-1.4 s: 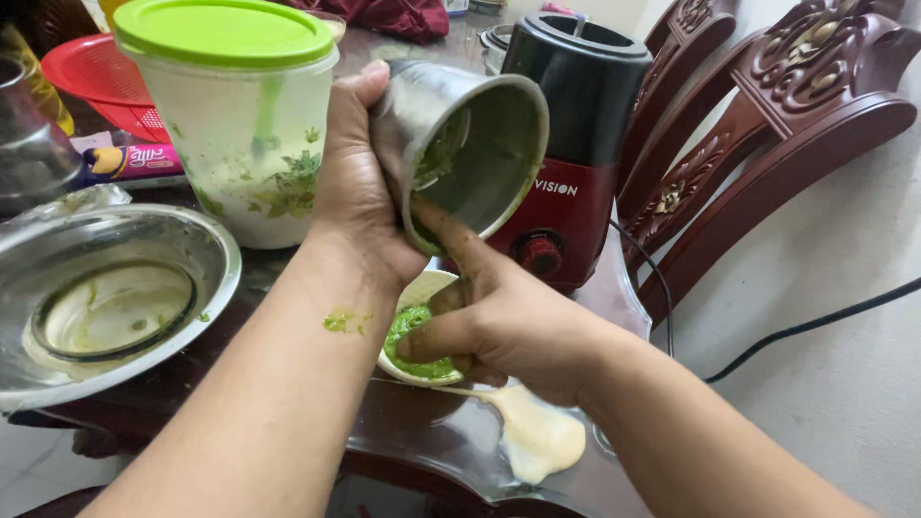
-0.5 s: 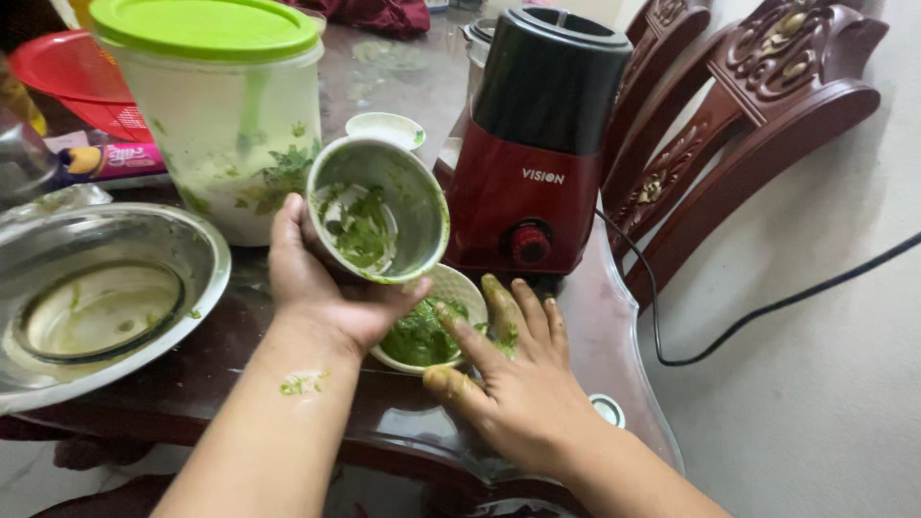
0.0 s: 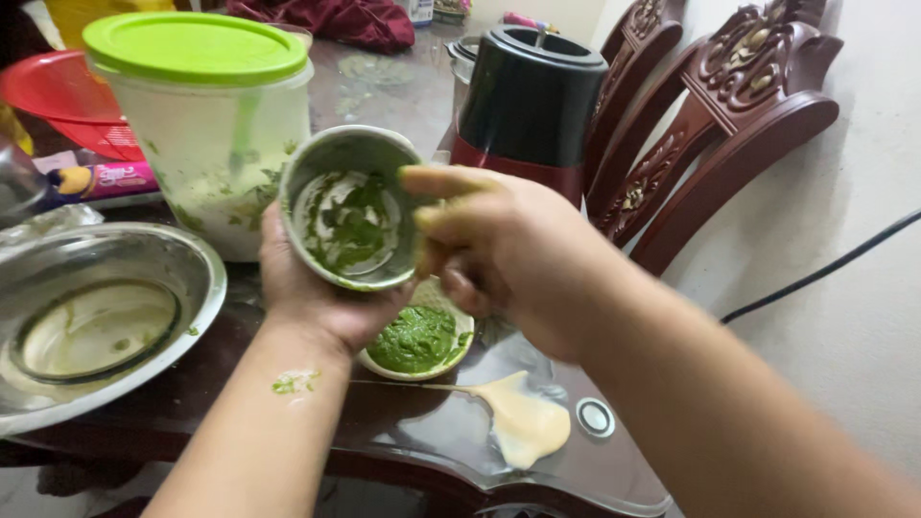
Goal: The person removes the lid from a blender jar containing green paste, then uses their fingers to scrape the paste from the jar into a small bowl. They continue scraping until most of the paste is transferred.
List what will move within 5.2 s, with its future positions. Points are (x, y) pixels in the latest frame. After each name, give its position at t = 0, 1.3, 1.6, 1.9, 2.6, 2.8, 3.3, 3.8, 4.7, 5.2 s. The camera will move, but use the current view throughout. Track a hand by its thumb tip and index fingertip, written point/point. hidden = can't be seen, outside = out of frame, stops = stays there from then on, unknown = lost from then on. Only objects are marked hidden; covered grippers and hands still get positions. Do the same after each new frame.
stainless steel blender jar: (353, 210) (365, 204) (374, 208) (385, 207) (457, 171) (438, 167) (372, 227) (357, 218) (364, 189) (349, 197)
left hand: (294, 180)/(362, 155) (275, 160)/(347, 152) (274, 167)/(339, 162) (281, 159)/(340, 151) (373, 126)/(419, 117) (350, 115)/(424, 117) (273, 192)/(344, 172) (267, 192)/(343, 169) (283, 163)/(360, 147) (266, 186)/(342, 164)
right hand: (442, 227)/(416, 206) (474, 317)/(377, 235) (444, 353)/(343, 236) (452, 359)/(402, 224) (473, 223)/(519, 260) (458, 207)/(468, 239) (453, 308)/(416, 342) (512, 310)/(490, 344) (368, 216)/(365, 184) (357, 237)/(333, 213)

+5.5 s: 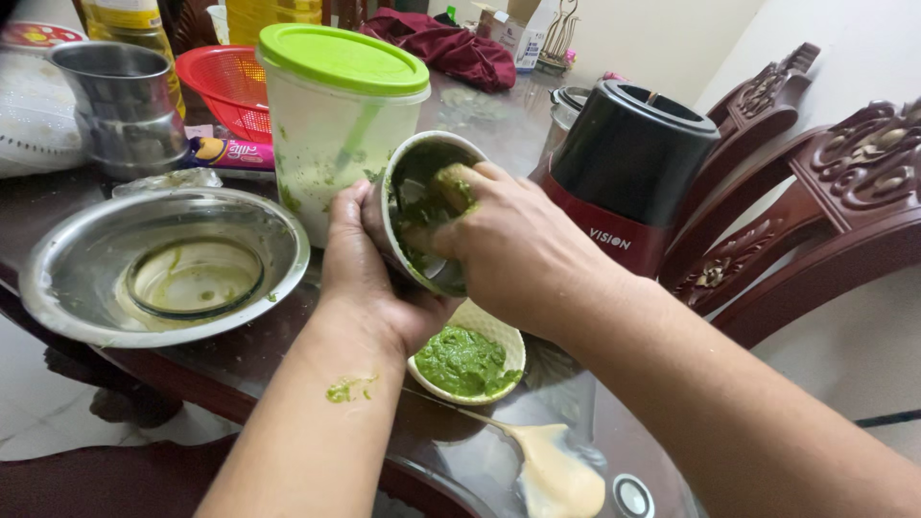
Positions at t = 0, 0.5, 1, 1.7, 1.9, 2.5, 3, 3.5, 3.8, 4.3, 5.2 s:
stainless steel blender jar: (422, 210) (424, 201) (429, 211) (414, 211) (408, 211) (422, 215) (442, 201) (447, 192) (447, 199) (446, 191) (462, 188)
left hand: (359, 179)/(426, 166) (349, 167)/(429, 152) (350, 168)/(417, 160) (334, 176)/(399, 163) (321, 180)/(394, 163) (334, 167)/(408, 155) (353, 148)/(428, 144) (365, 148)/(441, 147) (366, 151)/(442, 146) (371, 149)/(448, 144) (382, 137)/(463, 135)
right hand: (469, 265)/(411, 245) (498, 271)/(434, 258) (488, 282)/(422, 265) (432, 257)/(389, 232) (456, 248)/(399, 236) (476, 242)/(449, 204) (466, 231)/(459, 262) (485, 214)/(457, 203) (454, 247)/(438, 262) (489, 239)/(425, 205) (490, 280)/(423, 253)

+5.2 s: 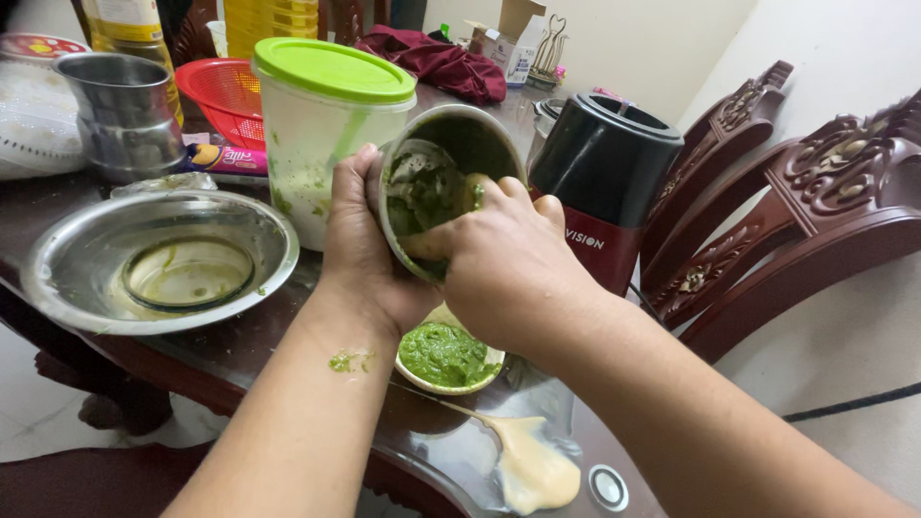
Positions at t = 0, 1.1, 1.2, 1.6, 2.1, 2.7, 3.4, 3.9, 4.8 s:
stainless steel blender jar: (443, 189) (443, 194) (442, 202) (459, 208) (477, 204) (475, 210) (498, 208) (420, 184) (417, 220)
left hand: (368, 141)/(444, 139) (368, 152)/(445, 148) (371, 152)/(440, 150) (394, 151)/(451, 154) (411, 145)/(461, 149) (416, 144)/(454, 149) (457, 133)/(495, 150) (361, 123)/(401, 139) (357, 177)/(415, 183)
right hand: (470, 273)/(408, 250) (456, 283)/(400, 259) (469, 293)/(416, 272) (493, 283)/(438, 247) (492, 278)/(458, 251) (480, 272)/(463, 258) (493, 264)/(458, 245) (488, 302)/(461, 288) (534, 339)/(489, 311)

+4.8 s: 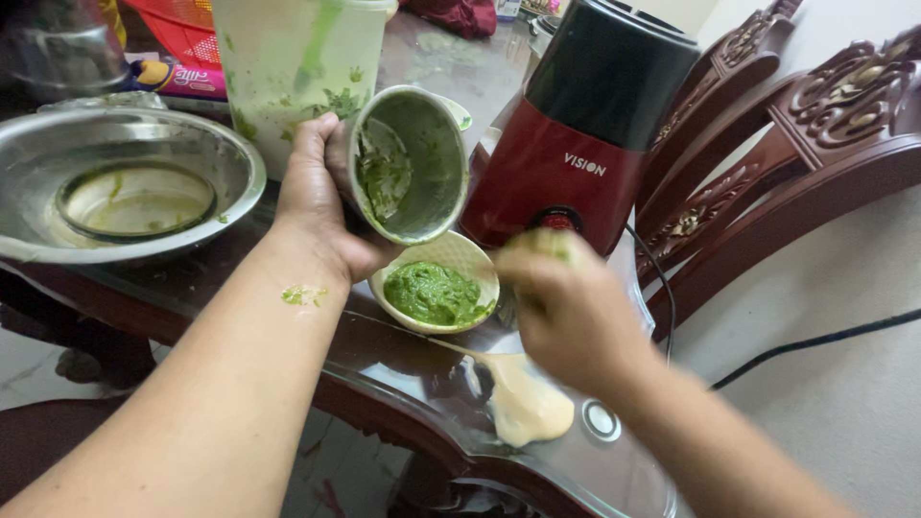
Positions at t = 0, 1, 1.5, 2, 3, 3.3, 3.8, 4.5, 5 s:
stainless steel blender jar: (400, 163) (443, 109) (423, 172) (431, 171) (428, 178) (420, 179) (411, 163) (451, 131) (480, 121)
left hand: (330, 108)/(398, 119) (357, 34)/(429, 37) (359, 104)/(417, 114) (370, 103)/(425, 116) (369, 108)/(414, 127) (359, 109)/(405, 124) (345, 113)/(407, 123) (398, 69)/(465, 73) (420, 56)/(499, 65)
right hand: (528, 293)/(480, 261) (523, 213)/(472, 190) (449, 356)/(451, 299) (528, 359)/(508, 354) (566, 391)/(559, 365) (567, 342)/(485, 292) (512, 379)/(457, 313) (494, 312)/(445, 237) (549, 325)/(457, 204)

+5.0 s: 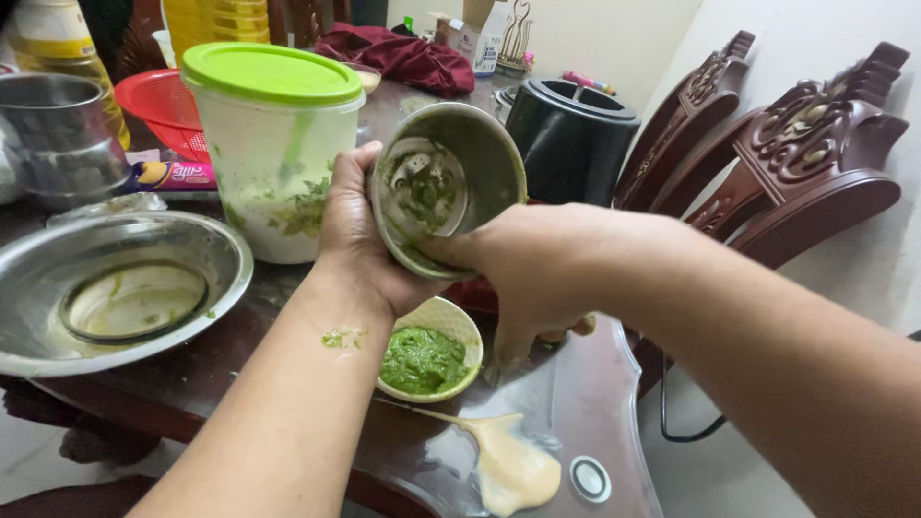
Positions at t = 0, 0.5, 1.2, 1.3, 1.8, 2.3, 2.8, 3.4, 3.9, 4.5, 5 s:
stainless steel blender jar: (443, 189) (474, 189) (478, 184) (483, 187) (495, 188) (449, 201) (394, 226) (429, 215) (428, 200) (457, 199) (396, 224)
left hand: (382, 140)/(455, 139) (410, 144)/(479, 142) (410, 138)/(487, 136) (410, 133)/(484, 134) (414, 119)/(464, 125) (377, 148)/(433, 140) (344, 175)/(391, 177) (354, 178)/(398, 179) (353, 135)/(413, 125) (374, 150)/(414, 143) (327, 175)/(378, 178)
right hand: (516, 377)/(428, 265) (537, 366)/(463, 252) (511, 375)/(472, 223) (502, 391)/(449, 239) (458, 341)/(438, 227) (545, 295)/(511, 278) (426, 424)/(444, 344) (397, 300)/(383, 252) (518, 305)/(472, 209) (473, 319)/(433, 225) (414, 371)/(440, 317)

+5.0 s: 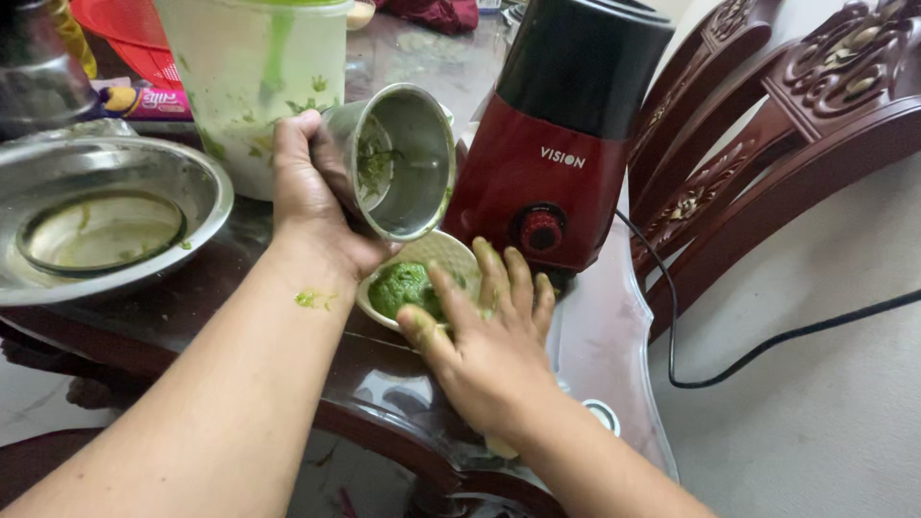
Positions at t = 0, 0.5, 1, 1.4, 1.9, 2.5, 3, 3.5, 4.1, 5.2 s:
stainless steel blender jar: (389, 161) (382, 175) (382, 166) (385, 165) (391, 128) (292, 89) (85, 180) stops
left hand: (311, 103)/(369, 110) (314, 119)/(370, 126) (314, 132)/(382, 124) (326, 109)/(414, 102) (310, 45)/(388, 51) (160, 68)/(268, 68) (12, 166)/(121, 177) (220, 173)/(229, 170) (367, 269)/(372, 270) (344, 290)/(354, 290)
right hand: (409, 320)/(437, 266) (518, 232)/(450, 284) (507, 234)/(454, 268) (309, 103)/(314, 123) (518, 274)/(460, 136) (398, 217)/(372, 162) (349, 234)/(369, 188) (448, 283)/(448, 241) (451, 357)/(445, 300) (572, 356)/(541, 365)

